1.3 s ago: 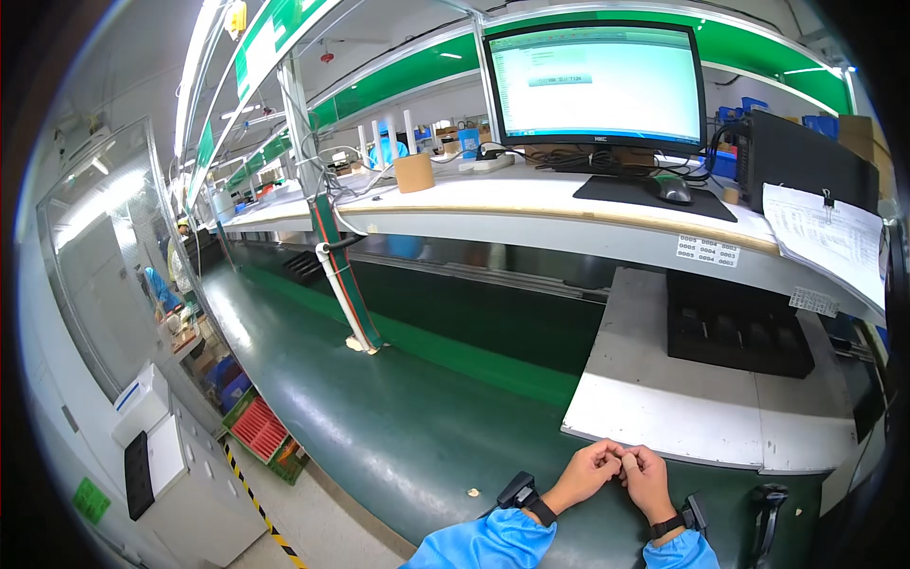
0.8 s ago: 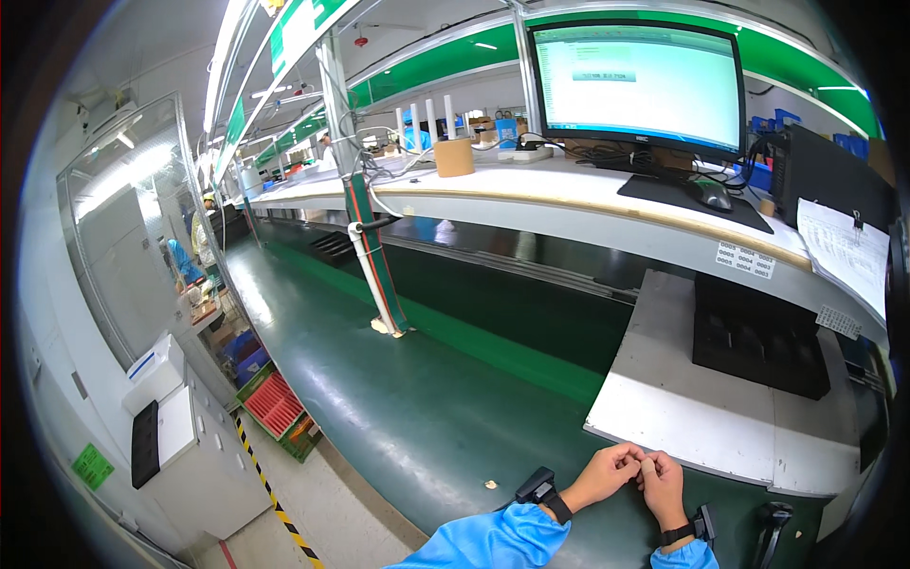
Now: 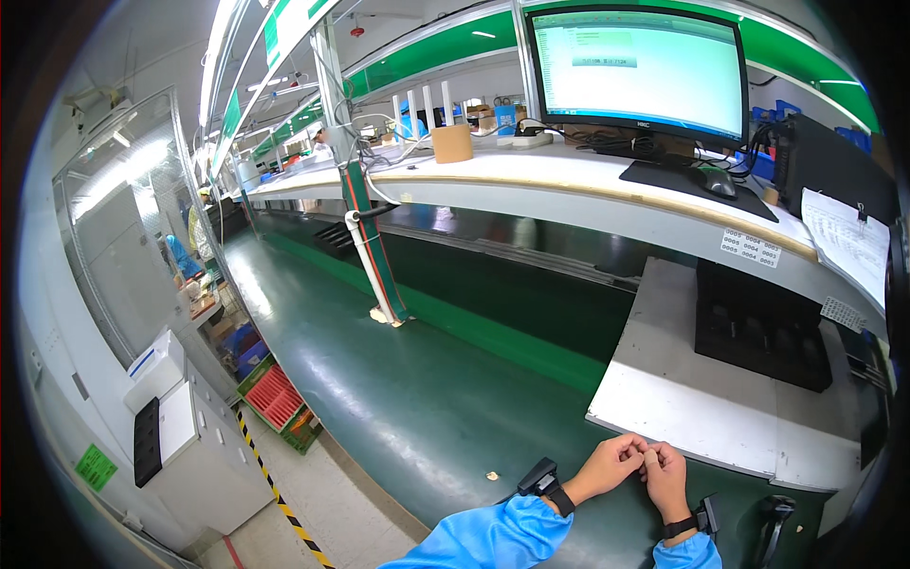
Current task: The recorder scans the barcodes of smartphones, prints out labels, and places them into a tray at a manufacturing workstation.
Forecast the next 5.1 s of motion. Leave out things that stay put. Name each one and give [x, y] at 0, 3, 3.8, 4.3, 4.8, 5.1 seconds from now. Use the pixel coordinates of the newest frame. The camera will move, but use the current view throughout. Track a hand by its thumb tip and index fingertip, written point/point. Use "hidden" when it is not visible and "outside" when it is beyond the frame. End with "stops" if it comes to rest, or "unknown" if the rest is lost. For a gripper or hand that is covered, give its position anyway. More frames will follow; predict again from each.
left hand: [641, 457]/[645, 452] [570, 476]/[566, 452] [559, 478]/[565, 455] [625, 465]/[631, 454] [624, 460]/[629, 452] [625, 456]/[623, 450]
right hand: [647, 450]/[641, 455] [628, 441]/[628, 430] [628, 445]/[629, 441] [623, 471]/[629, 467] [625, 479]/[630, 477] [618, 480]/[624, 480]

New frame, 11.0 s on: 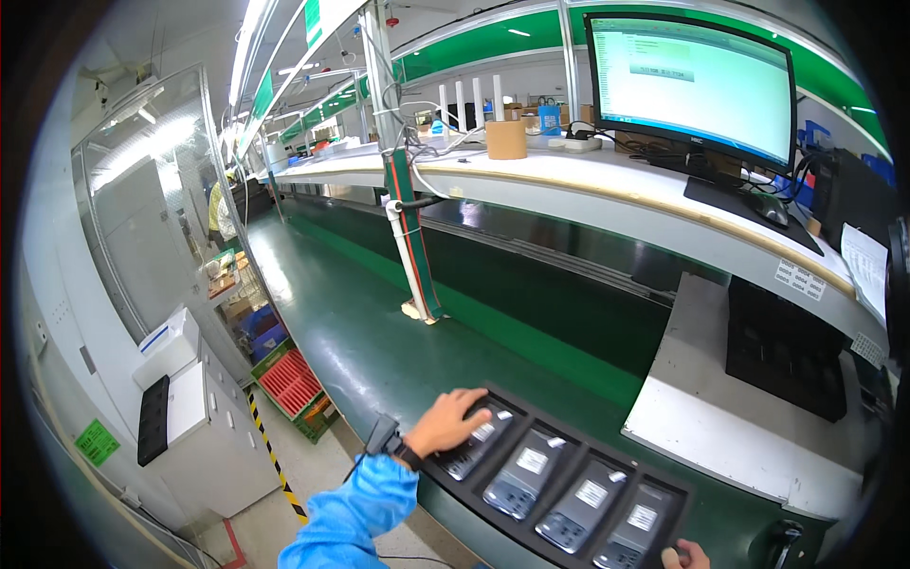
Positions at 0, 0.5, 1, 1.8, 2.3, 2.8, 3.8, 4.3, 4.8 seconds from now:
black foam tray: [555, 484] [571, 493] [636, 489] stops
black handheld barcode scanner: [782, 543] [782, 543] [782, 543] [730, 528] [761, 546] [762, 542] [762, 543] [763, 545] [765, 550]
smartphone with barcode sticker: [636, 528] [665, 522] [712, 514] [704, 520] [693, 531] [697, 526] [699, 518] [699, 521] [694, 513]
smartphone with barcode sticker: [582, 505] [583, 501] [659, 510] [650, 526] stops
smartphone with barcode sticker: [525, 472] [516, 479] [608, 468] [611, 470] [603, 470] stops
smartphone with barcode sticker: [473, 444] [476, 453] [539, 459] [547, 460] [539, 456] stops
left hand: [486, 416]/[482, 391] [492, 407]/[486, 399] [682, 453]/[689, 433] [712, 488]/[722, 471] [712, 505]/[724, 480] [719, 500]/[724, 479] [722, 485]/[727, 450] [720, 490]/[728, 455] [707, 475]/[717, 444]
right hand: [668, 553]/[675, 545] [724, 531]/[704, 529] [732, 533]/[761, 511] [710, 550]/[747, 515] [748, 562]/[785, 532] stops

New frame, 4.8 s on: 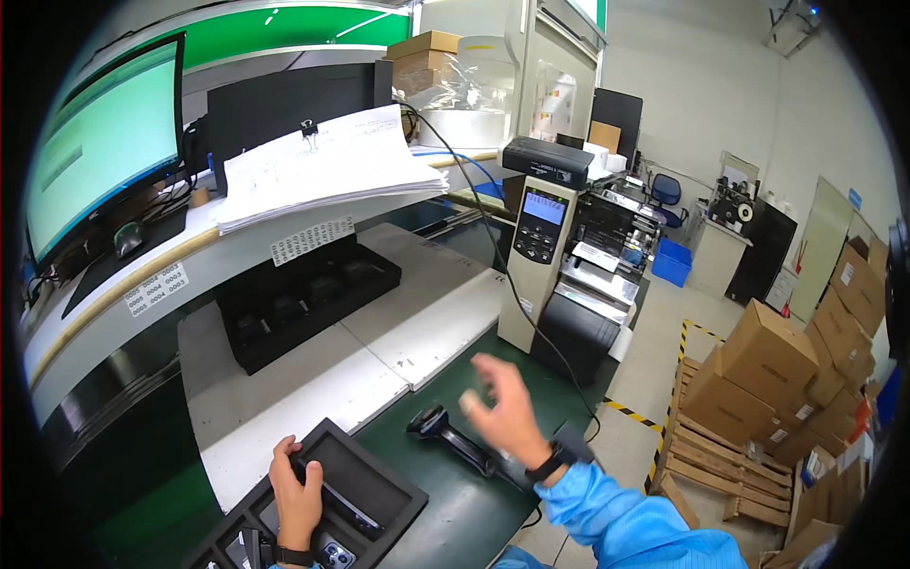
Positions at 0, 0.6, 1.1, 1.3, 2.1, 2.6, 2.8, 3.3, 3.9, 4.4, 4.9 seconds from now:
black handheld barcode scanner: [442, 431] [442, 431] [442, 431] [442, 431] [426, 432] [340, 508] [316, 536] [430, 423] stops
smartphone with barcode sticker: [331, 549] [331, 549] [331, 549] [331, 549] [331, 549] [331, 549] [331, 549] [313, 537] [296, 513] [318, 540] [319, 544]
white printed label: [596, 257] [594, 267] [611, 267] [526, 356] [385, 492] stops
left hand: [314, 467]/[291, 440] [318, 466]/[296, 440] [327, 464]/[307, 443] [328, 463]/[311, 449] [350, 479]/[320, 450] [268, 496]/[254, 482] [279, 492]/[268, 479] [301, 496]/[294, 483] [297, 489]/[291, 488] [305, 488]/[290, 484] [293, 489]/[282, 480]
right hand: [474, 395]/[485, 359] [570, 263]/[559, 269] [593, 285]/[588, 294] [522, 377]/[516, 382] [443, 436]/[452, 415] [361, 517]/[346, 462] [340, 542]/[318, 492] [441, 439]/[434, 398] stops

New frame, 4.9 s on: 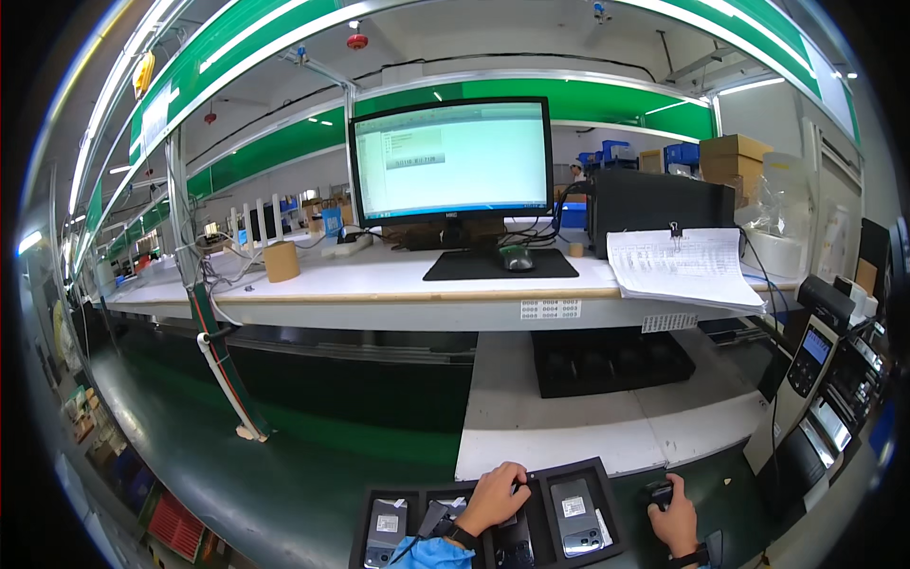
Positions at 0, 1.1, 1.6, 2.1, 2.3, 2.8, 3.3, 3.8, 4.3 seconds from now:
black handheld barcode scanner: [658, 495] [657, 492] hidden hidden hidden hidden hidden [590, 497] [470, 532]
smartphone with barcode sticker: [442, 518] [442, 518] [442, 518] [442, 518] [442, 518] [442, 518] [442, 518] [447, 533] [451, 548]
white printed label: hidden hidden hidden [703, 463] [550, 508] [541, 522] stops
left hand: [525, 489]/[520, 478] [528, 481]/[526, 465] [532, 479]/[528, 465] [520, 479]/[525, 464] [522, 477]/[527, 460] [532, 479]/[527, 476] [538, 486]/[533, 485] [462, 480]/[456, 472] [476, 490]/[467, 476]

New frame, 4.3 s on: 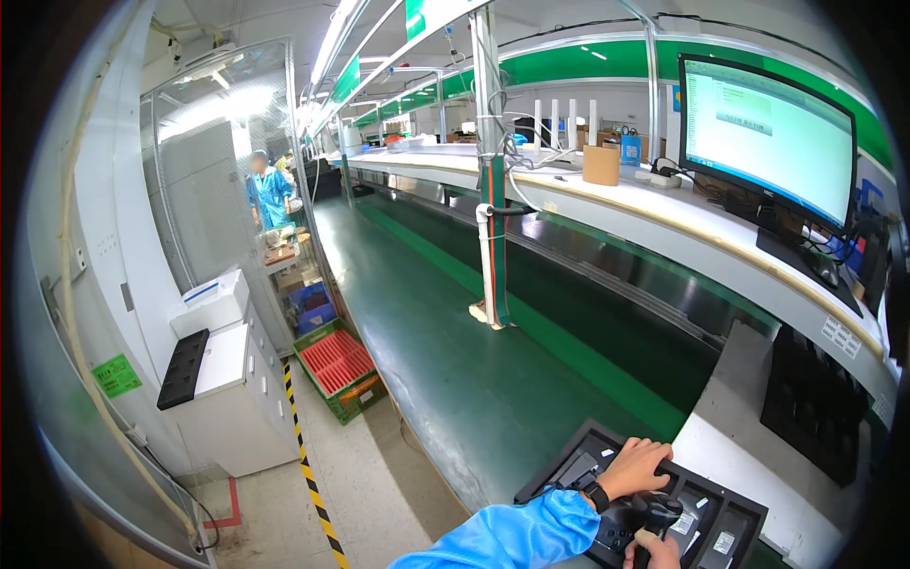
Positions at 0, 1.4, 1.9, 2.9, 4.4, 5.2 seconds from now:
black handheld barcode scanner: [647, 516] outside outside outside outside outside
smartphone with barcode sticker: [613, 521] [617, 514] [617, 512] [627, 503] [626, 503] [616, 505]
left hand: [664, 477]/[665, 459] [663, 463]/[659, 461] [659, 465]/[650, 459] [648, 465]/[641, 458] [650, 465]/[645, 456] [647, 461]/[653, 453]
right hand: [642, 532]/[632, 549] outside outside outside unknown

